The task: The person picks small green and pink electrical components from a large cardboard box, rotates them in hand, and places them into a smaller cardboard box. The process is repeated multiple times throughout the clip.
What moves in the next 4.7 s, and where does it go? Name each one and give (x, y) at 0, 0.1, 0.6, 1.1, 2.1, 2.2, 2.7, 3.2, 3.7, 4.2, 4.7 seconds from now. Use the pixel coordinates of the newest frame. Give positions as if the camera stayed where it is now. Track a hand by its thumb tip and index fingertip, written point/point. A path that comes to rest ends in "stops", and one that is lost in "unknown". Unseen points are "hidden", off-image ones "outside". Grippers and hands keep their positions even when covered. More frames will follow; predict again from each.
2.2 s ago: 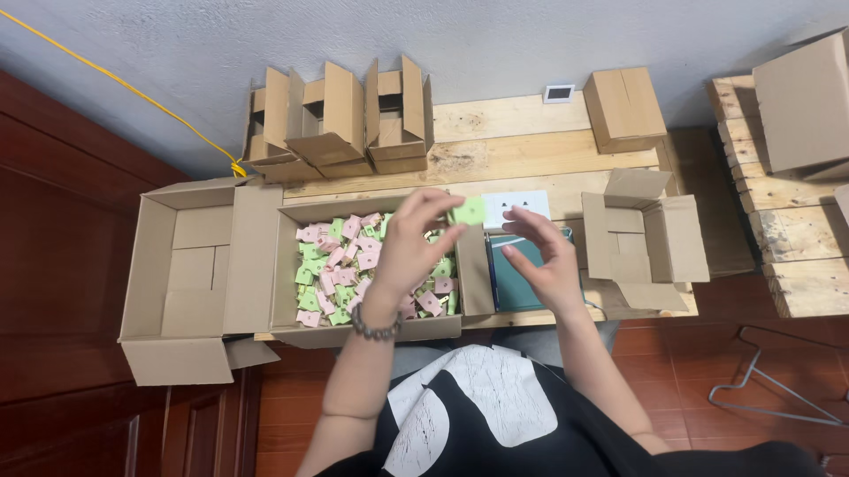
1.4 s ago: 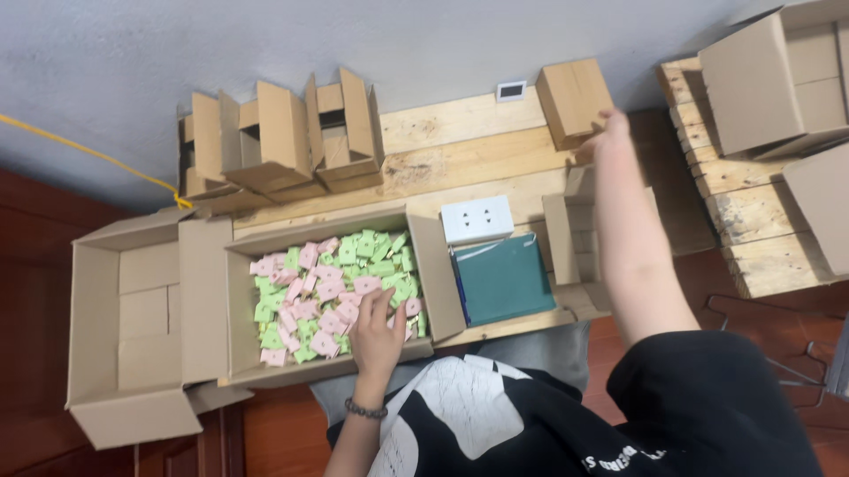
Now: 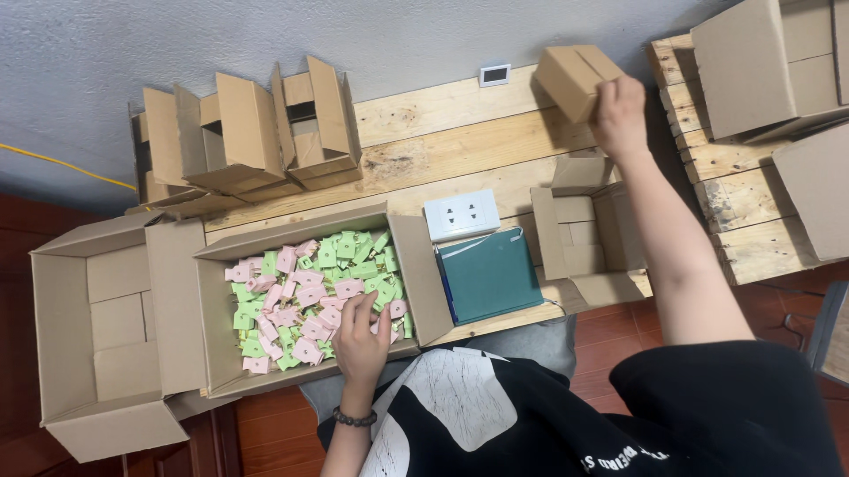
small closed brown cardboard box: (580, 82) (570, 85) (557, 88) (559, 82) (557, 88) (557, 86) (559, 89) (617, 56) (577, 80) (570, 89) (586, 152)
small open cardboard box with spread flaps: (586, 235) (586, 235) (586, 235) (586, 235) (586, 235) (586, 235) (586, 235) (586, 235) (586, 235) (586, 235) (603, 285)
light green electrical plug: (382, 290) (382, 290) (384, 291) (384, 289) (385, 289) (384, 288) (385, 289) (389, 291) (384, 292) (383, 292) (420, 302)
left hand: (383, 307)/(377, 296) (383, 307)/(376, 296) (386, 306)/(378, 295) (385, 306)/(377, 293) (386, 306)/(378, 294) (386, 306)/(377, 295) (388, 307)/(378, 295) (393, 306)/(384, 296) (388, 309)/(380, 296) (386, 308)/(376, 293) (416, 321)/(403, 297)
right hand: (605, 101)/(601, 90) (591, 103)/(591, 102) (555, 139)/(560, 108) (541, 123)/(540, 115) (601, 88)/(576, 118) (589, 79)/(575, 118) (584, 83)/(575, 120) (605, 87)/(661, 63) (583, 95)/(587, 97) (567, 143)/(572, 96) (627, 248)/(644, 231)

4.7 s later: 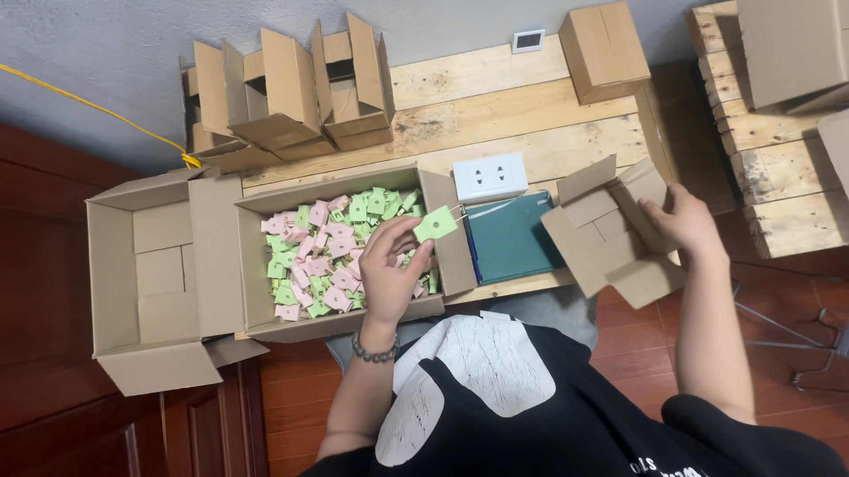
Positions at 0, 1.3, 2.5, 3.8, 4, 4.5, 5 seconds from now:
light green electrical plug: (435, 225) (496, 298) (493, 295) stops
left hand: (430, 244)/(419, 219) (486, 321)/(470, 288) (509, 317)/(490, 272) (491, 310)/(480, 276) (491, 303)/(489, 272) (491, 316)/(472, 271) (502, 319)/(491, 285)
right hand: (642, 200)/(661, 186) (506, 318)/(504, 280) (496, 310)/(496, 262) (500, 306)/(510, 280) (486, 321)/(499, 303) (502, 293)/(509, 268) (495, 295)/(490, 266)

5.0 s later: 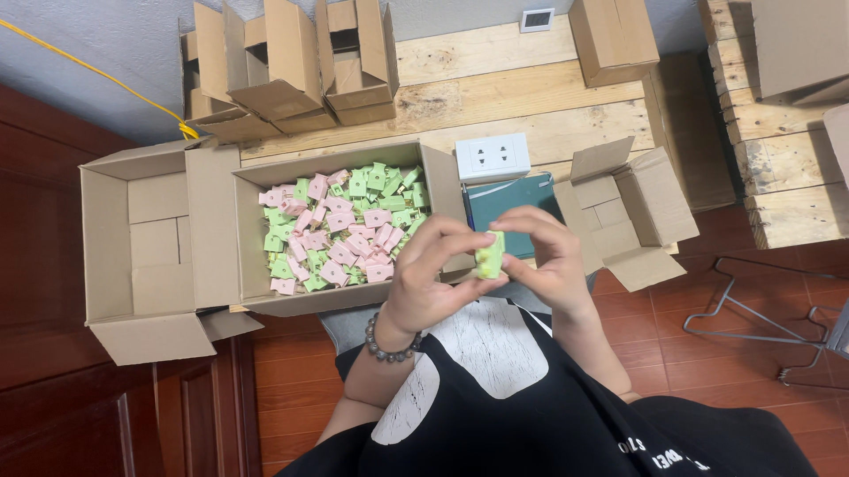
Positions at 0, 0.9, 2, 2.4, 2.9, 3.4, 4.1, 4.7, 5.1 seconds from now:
light green electrical plug: (490, 254) (504, 243) (499, 250) (494, 262) (505, 269) (510, 274) (494, 214) (473, 143) (479, 143)
left hand: (503, 275)/(493, 238) (485, 248)/(494, 232) (497, 266)/(498, 231) (513, 290)/(490, 240) (521, 296)/(506, 249) (510, 292)/(497, 267) (491, 232)/(494, 197) (472, 157)/(466, 140) (482, 153)/(481, 150)
right hand: (495, 255)/(492, 227) (514, 255)/(532, 242) (511, 270)/(521, 217) (516, 279)/(511, 234) (516, 281)/(514, 230) (529, 293)/(517, 255) (506, 231)/(518, 184) (472, 192)/(490, 157) (473, 196)/(491, 160)

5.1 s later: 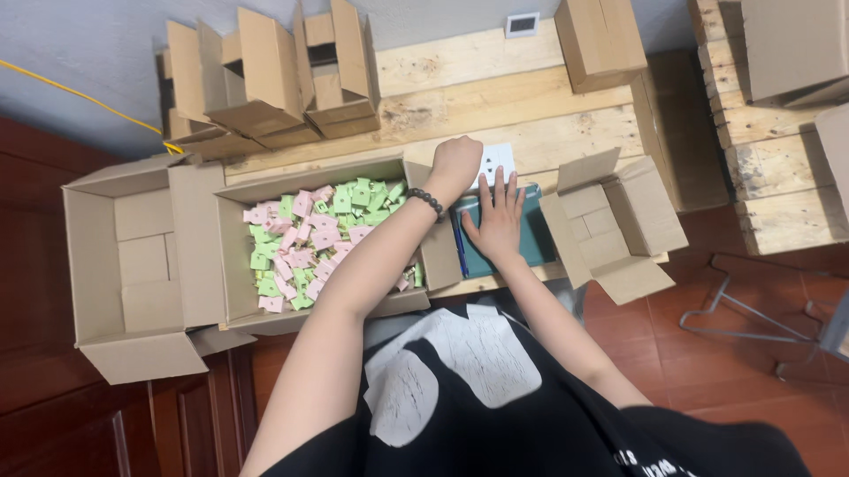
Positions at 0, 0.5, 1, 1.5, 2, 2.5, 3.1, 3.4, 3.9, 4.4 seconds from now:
small open cardboard box with spread flaps: (609, 224) (609, 224) (609, 224) (609, 224) (609, 224) (609, 224) (609, 224) (609, 224) (602, 218) (591, 202)
light green electrical plug: (466, 160) (473, 159) (481, 159) (487, 161) (492, 163) (482, 157) (512, 226) (573, 212) (587, 200) (552, 188)
left hand: (472, 164)/(470, 161) (466, 166)/(465, 159) (472, 164)/(487, 161) (503, 164)/(504, 164) (492, 173)/(487, 154) (496, 170)/(491, 145) (496, 237)/(498, 190) (524, 233)/(506, 189) (557, 247)/(564, 223) (544, 251)/(546, 223)
right hand: (462, 210)/(480, 174) (463, 210)/(473, 174) (462, 210)/(473, 175) (462, 215)/(478, 191) (464, 212)/(477, 185) (467, 210)/(488, 170) (503, 239)/(506, 223) (573, 222)/(573, 216) (589, 205)/(590, 212) (555, 195)/(561, 201)

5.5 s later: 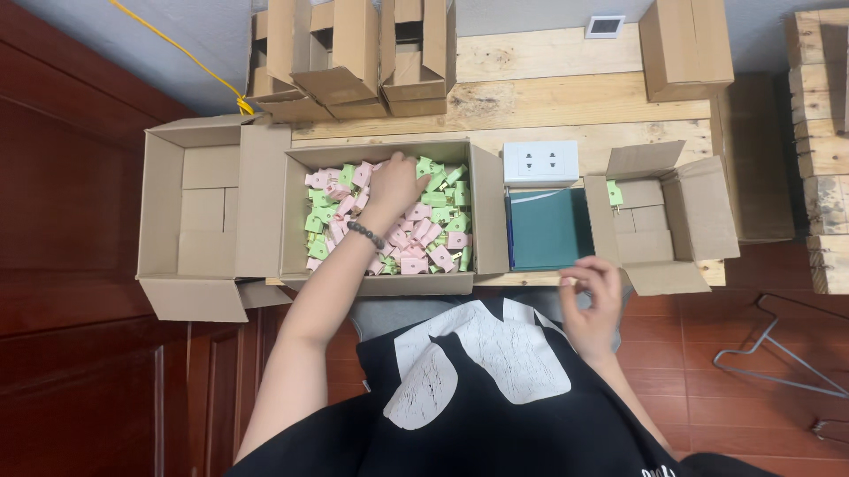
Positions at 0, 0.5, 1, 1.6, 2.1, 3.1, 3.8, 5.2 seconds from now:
light green electrical plug: (426, 168) (445, 174) (539, 251) (542, 250) (540, 248) (544, 248) (536, 249) (548, 252)
left hand: (431, 182)/(415, 172) (451, 180)/(437, 174) (519, 273)/(526, 232) (516, 256)/(524, 227) (516, 251)/(525, 220) (541, 260)/(543, 216) (534, 272)/(527, 228) (540, 277)/(537, 231)
right hand: (566, 277)/(561, 272) (556, 264)/(554, 259) (536, 267)/(551, 224) (541, 268)/(562, 226) (537, 269)/(555, 227) (527, 256)/(538, 210) (557, 260)/(550, 237) (577, 263)/(560, 233)

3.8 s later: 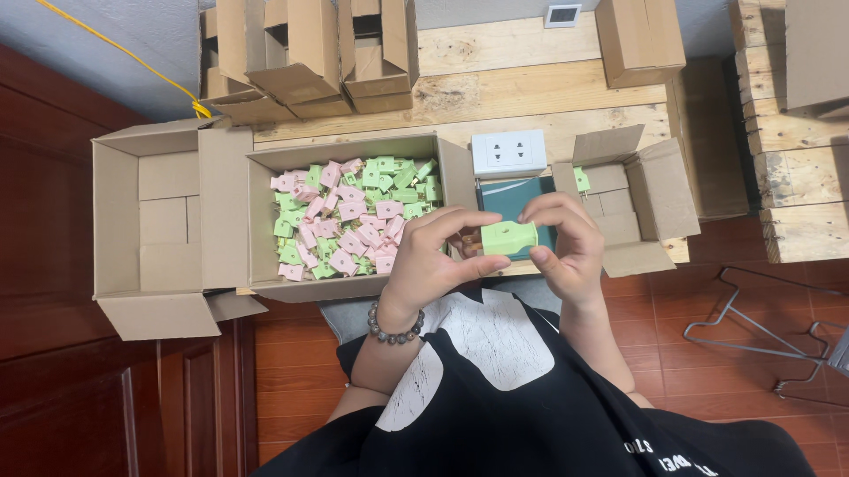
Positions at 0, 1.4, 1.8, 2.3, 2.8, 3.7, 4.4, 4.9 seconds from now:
left hand: (508, 261)/(499, 217) (515, 266)/(508, 220) (510, 258)/(509, 214) (497, 243)/(514, 242) (512, 263)/(515, 225) (523, 265)/(520, 224) (518, 257)/(518, 220) (510, 247)/(518, 206)
right hand: (531, 247)/(522, 225) (551, 249)/(533, 220) (547, 247)/(544, 217) (540, 250)/(544, 233) (549, 243)/(532, 214) (543, 242)/(524, 215) (540, 239)/(537, 201) (510, 249)/(530, 210)

